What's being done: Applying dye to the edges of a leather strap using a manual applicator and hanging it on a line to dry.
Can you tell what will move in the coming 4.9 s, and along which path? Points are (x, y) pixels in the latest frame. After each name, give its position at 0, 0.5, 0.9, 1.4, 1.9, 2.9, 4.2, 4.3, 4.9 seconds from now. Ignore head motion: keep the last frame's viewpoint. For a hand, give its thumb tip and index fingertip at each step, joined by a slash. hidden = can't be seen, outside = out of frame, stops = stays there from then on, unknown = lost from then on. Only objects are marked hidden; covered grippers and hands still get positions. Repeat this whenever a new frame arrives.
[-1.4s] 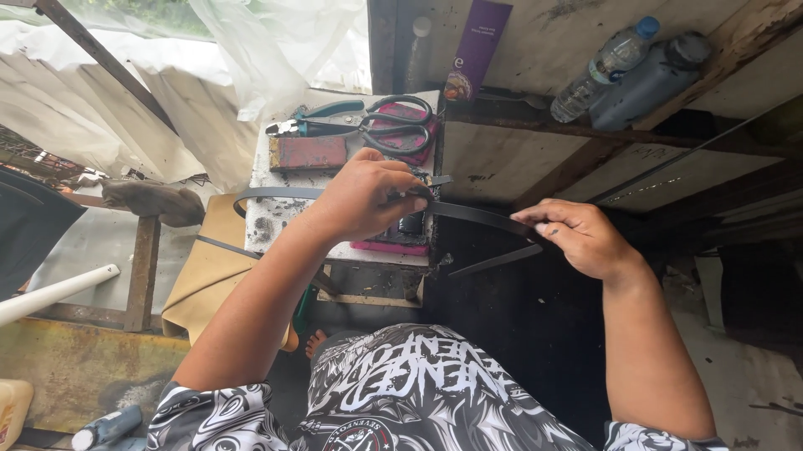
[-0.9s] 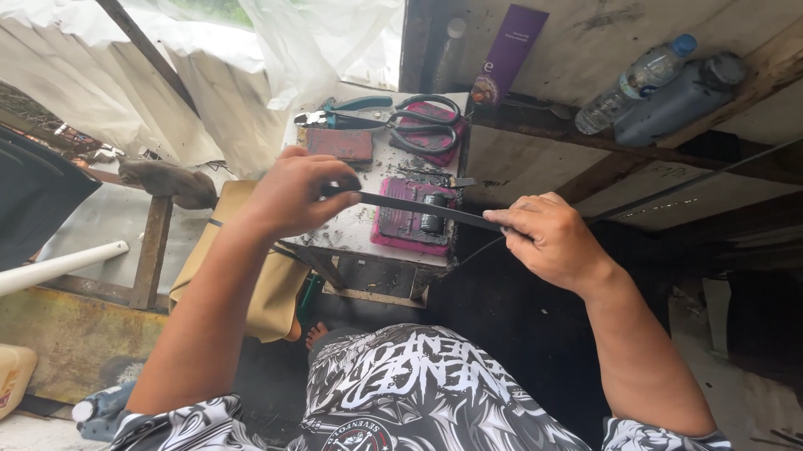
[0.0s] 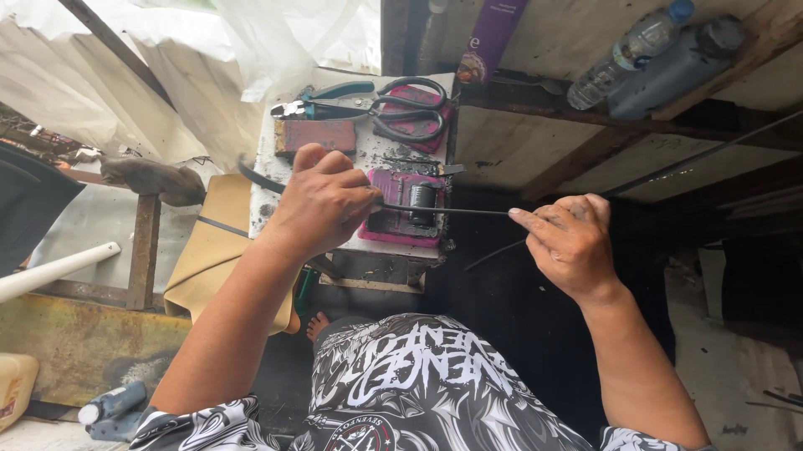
long black leather strap: (454, 210) (495, 212) (488, 204) (448, 202) (393, 207) (503, 216) (380, 189) (377, 189) (375, 198)
left hand: (370, 203)/(366, 205) (412, 202)/(411, 197) (428, 185)/(424, 178) (385, 188)/(388, 169) (308, 199)/(306, 197) (419, 200)/(415, 196) (264, 176)/(265, 161) (255, 179)/(255, 163) (270, 188)/(267, 185)
right hand: (537, 220)/(513, 217) (572, 228)/(555, 224) (568, 223)/(548, 213) (509, 214)/(490, 206) (470, 211)/(450, 209) (572, 231)/(554, 223) (466, 206)/(451, 200) stops

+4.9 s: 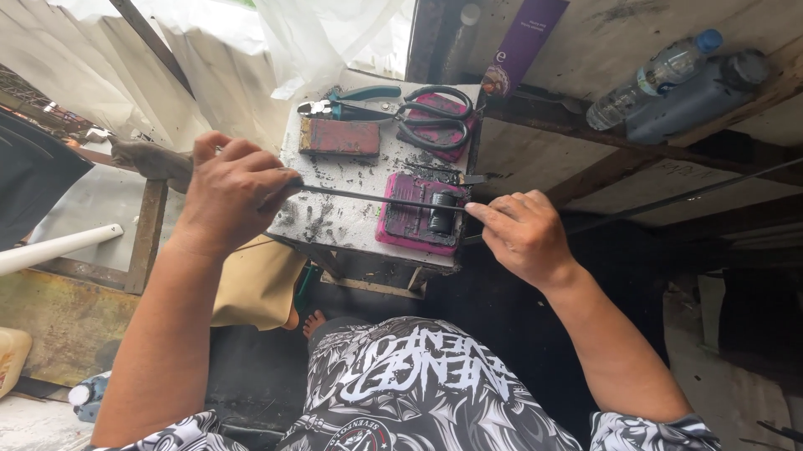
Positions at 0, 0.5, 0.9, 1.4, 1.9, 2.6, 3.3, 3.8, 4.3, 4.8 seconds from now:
long black leather strap: (399, 202) (480, 216) (520, 223) (535, 227) (554, 233) (618, 253) (659, 276) (681, 222) (596, 251) (554, 238)
left hand: (296, 183)/(294, 180) (374, 194)/(372, 195) (413, 204)/(413, 205) (424, 209)/(413, 208) (441, 215)/(426, 212) (496, 228)/(489, 225) (547, 237)/(514, 231) (544, 212)/(504, 219) (444, 229)/(442, 219) (426, 203)/(406, 210)
right hand: (485, 215)/(470, 212) (563, 235)/(546, 232) (604, 242)/(587, 241) (621, 247)/(603, 239) (641, 255)/(626, 246) (714, 282)/(705, 271) (749, 316)/(734, 303) (753, 295)/(757, 280) (715, 266)/(705, 257) (641, 261)/(631, 252)

